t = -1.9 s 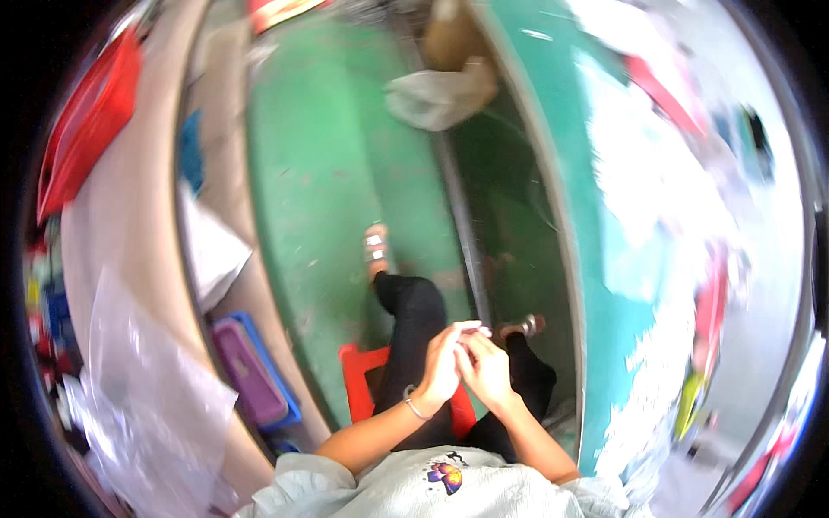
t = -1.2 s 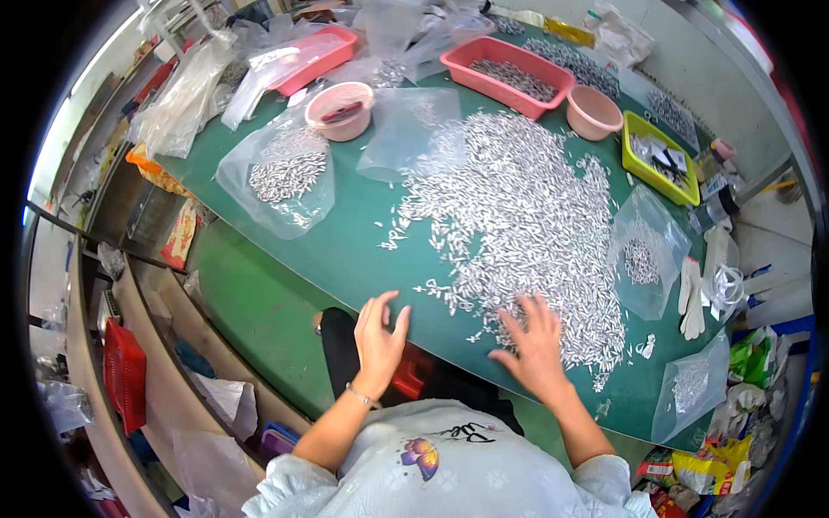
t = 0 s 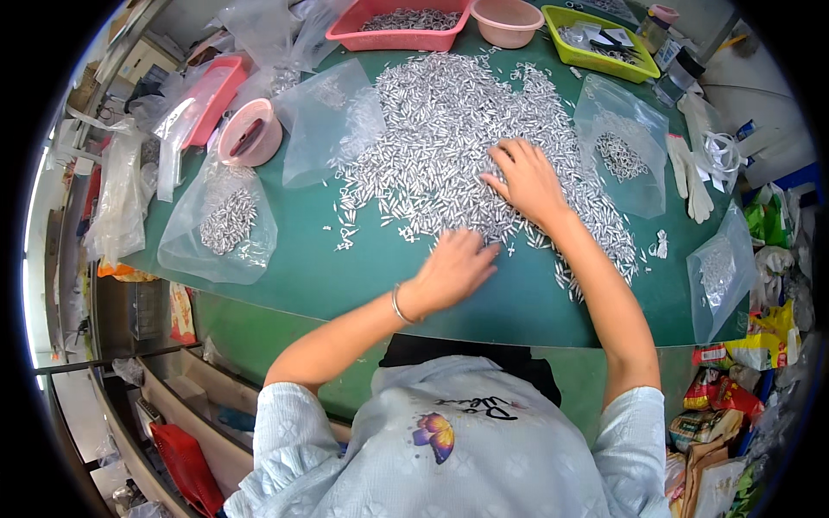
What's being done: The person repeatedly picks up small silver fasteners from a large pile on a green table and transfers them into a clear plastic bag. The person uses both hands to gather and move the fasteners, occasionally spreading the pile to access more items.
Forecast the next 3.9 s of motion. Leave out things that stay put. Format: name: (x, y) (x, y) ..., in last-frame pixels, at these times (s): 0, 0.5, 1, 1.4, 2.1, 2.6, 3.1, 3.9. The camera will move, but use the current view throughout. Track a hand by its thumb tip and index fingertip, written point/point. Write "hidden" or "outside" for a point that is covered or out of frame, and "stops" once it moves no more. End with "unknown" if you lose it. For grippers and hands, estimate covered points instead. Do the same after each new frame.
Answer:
left hand: (491, 273)/(497, 250) (434, 193)/(441, 176) (404, 240)/(416, 231) (407, 311)/(420, 300) (439, 363)/(460, 354) (433, 307)/(466, 308) (436, 347)/(466, 351) (431, 336)/(458, 344)
right hand: (484, 178)/(493, 152) (493, 206)/(505, 174) (452, 234)/(471, 196) (440, 286)/(431, 265) (486, 266)/(485, 257) (450, 320)/(450, 311) (463, 288)/(466, 281) (441, 363)/(438, 347)

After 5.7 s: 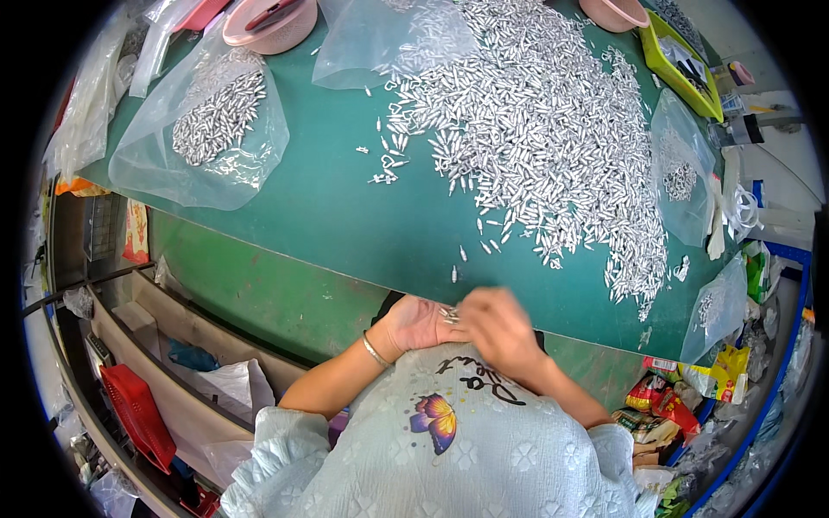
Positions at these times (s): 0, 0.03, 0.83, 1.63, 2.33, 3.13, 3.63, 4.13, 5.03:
handful of silver fasteners: (449, 315) (451, 315) (416, 307) (444, 316) (445, 317) (426, 309) (430, 315) (429, 318) (441, 321)
left hand: (433, 269)/(475, 283) (433, 268)/(477, 284) (404, 269)/(438, 277) (442, 270)/(487, 295) (439, 270)/(487, 296) (421, 263)/(467, 287) (440, 295)/(469, 309) (445, 302)/(469, 310) (455, 302)/(483, 312)
right hand: (466, 319)/(464, 299) (468, 304)/(471, 281) (419, 319)/(415, 301) (489, 249)/(492, 238) (498, 223)/(503, 212) (426, 222)/(430, 210) (470, 214)/(489, 172) (500, 269)/(507, 235) (502, 242)/(504, 228)

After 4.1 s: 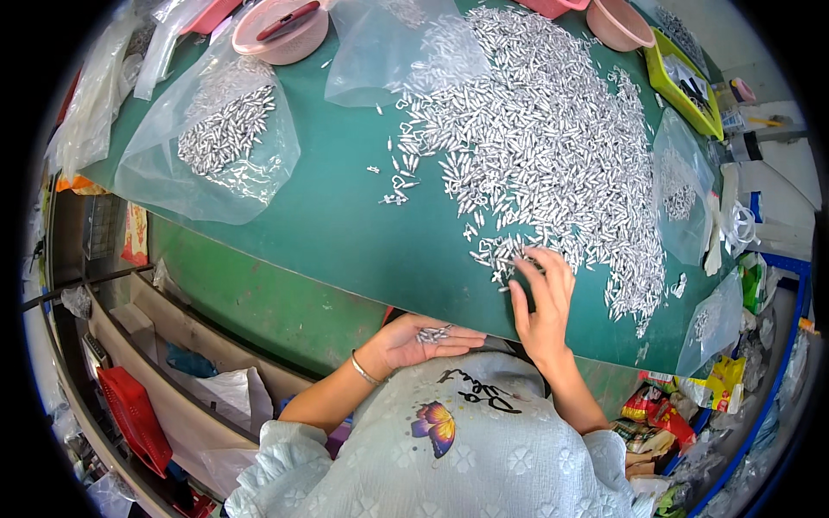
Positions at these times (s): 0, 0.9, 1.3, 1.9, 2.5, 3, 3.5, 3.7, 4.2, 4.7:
handful of silver fasteners: (433, 334) (444, 338) (448, 336) (452, 336) (452, 337) (443, 330) (415, 349) (284, 240) hidden hidden
left hand: (449, 319)/(471, 327) (458, 319)/(484, 329) (461, 313)/(487, 327) (465, 309)/(494, 327) (462, 312)/(483, 326) (440, 299)/(473, 313) (425, 326)/(442, 335) (274, 210)/(292, 198) (442, 258)/(450, 204) (477, 270)/(484, 209)
right hand: (503, 289)/(511, 257) (505, 263)/(508, 250) (501, 255)/(499, 240) (507, 283)/(511, 281) (504, 277)/(508, 263) (464, 311)/(462, 299) (509, 282)/(533, 244) (497, 278)/(517, 240) (492, 287)/(525, 243) (494, 223)/(490, 193)

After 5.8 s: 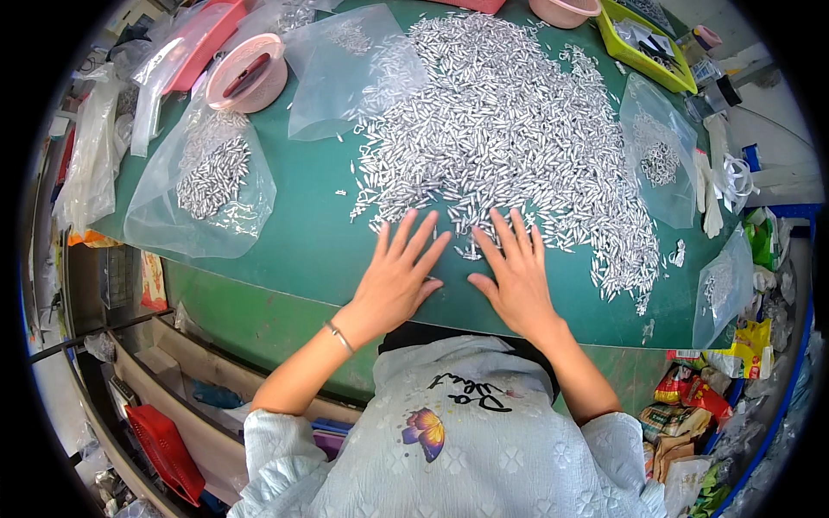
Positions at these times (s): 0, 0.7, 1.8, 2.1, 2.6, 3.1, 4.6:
handful of silver fasteners: hidden hidden hidden (433, 340) (359, 324) (402, 334) (390, 327)
left hand: (435, 284)/(445, 234) (426, 281)/(442, 254) (461, 329)/(480, 332) (437, 320)/(457, 333) (351, 301)/(375, 311) (409, 315)/(436, 323) (381, 298)/(413, 301)
right hand: (475, 275)/(479, 234) (500, 282)/(499, 260) (480, 295)/(486, 286) (457, 320)/(463, 312) (359, 285)/(351, 268) (437, 273)/(436, 257) (387, 295)/(380, 274)

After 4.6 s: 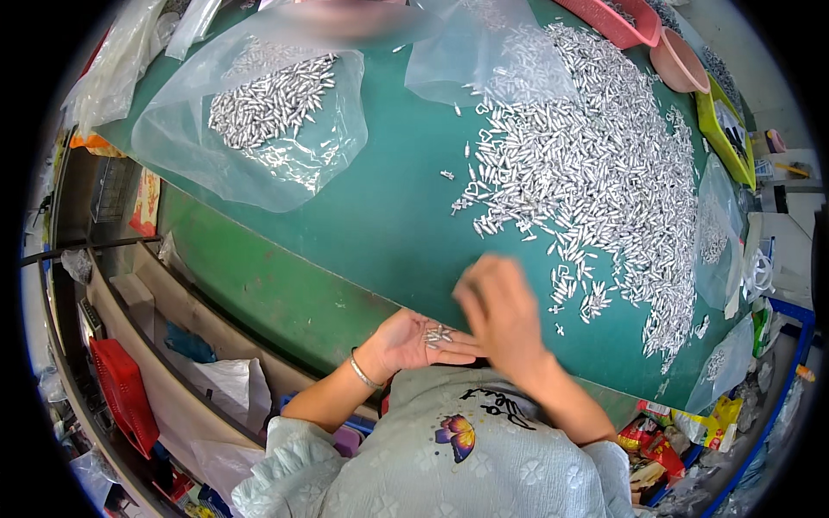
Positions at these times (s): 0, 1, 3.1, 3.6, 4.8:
handful of silver fasteners: (438, 335) (444, 346) (525, 376) (519, 370) (529, 373)
left hand: (433, 299)/(473, 313) (460, 328)/(484, 336) (546, 362)/(554, 372) (521, 350)/(546, 361) (542, 361)/(555, 366)
right hand: (463, 306)/(465, 283) (530, 303)/(538, 285) (590, 342)/(611, 323) (544, 385)/(547, 369) (612, 313)/(625, 305)

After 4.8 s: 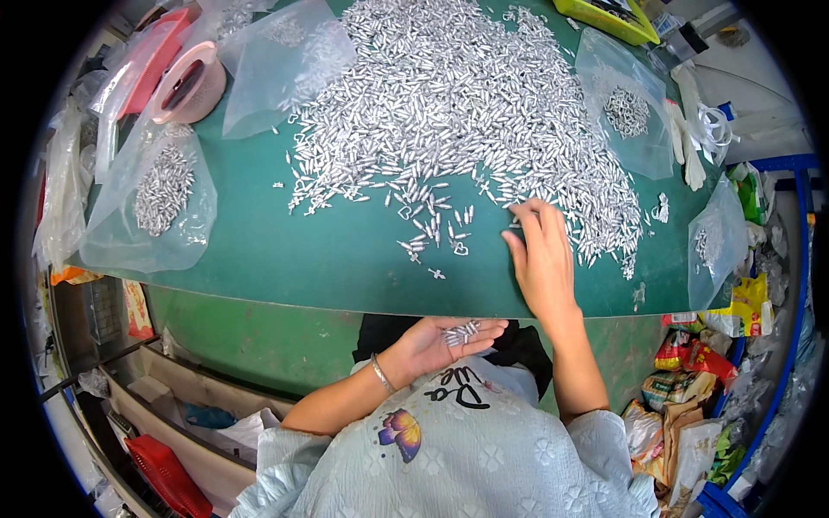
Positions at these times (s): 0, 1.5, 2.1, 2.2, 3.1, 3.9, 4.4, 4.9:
left hand: (468, 315)/(492, 316) (465, 308)/(488, 312) (457, 304)/(487, 310) (457, 304)/(487, 309) (453, 313)/(477, 316) (452, 310)/(474, 310) (448, 302)/(480, 310) (456, 302)/(484, 312)
right hand: (509, 237)/(517, 222) (476, 236)/(475, 222) (481, 313)/(471, 297) (480, 308)/(470, 291) (461, 311)/(458, 295) (449, 247)/(445, 226) (471, 321)/(464, 300) (468, 273)/(465, 260)

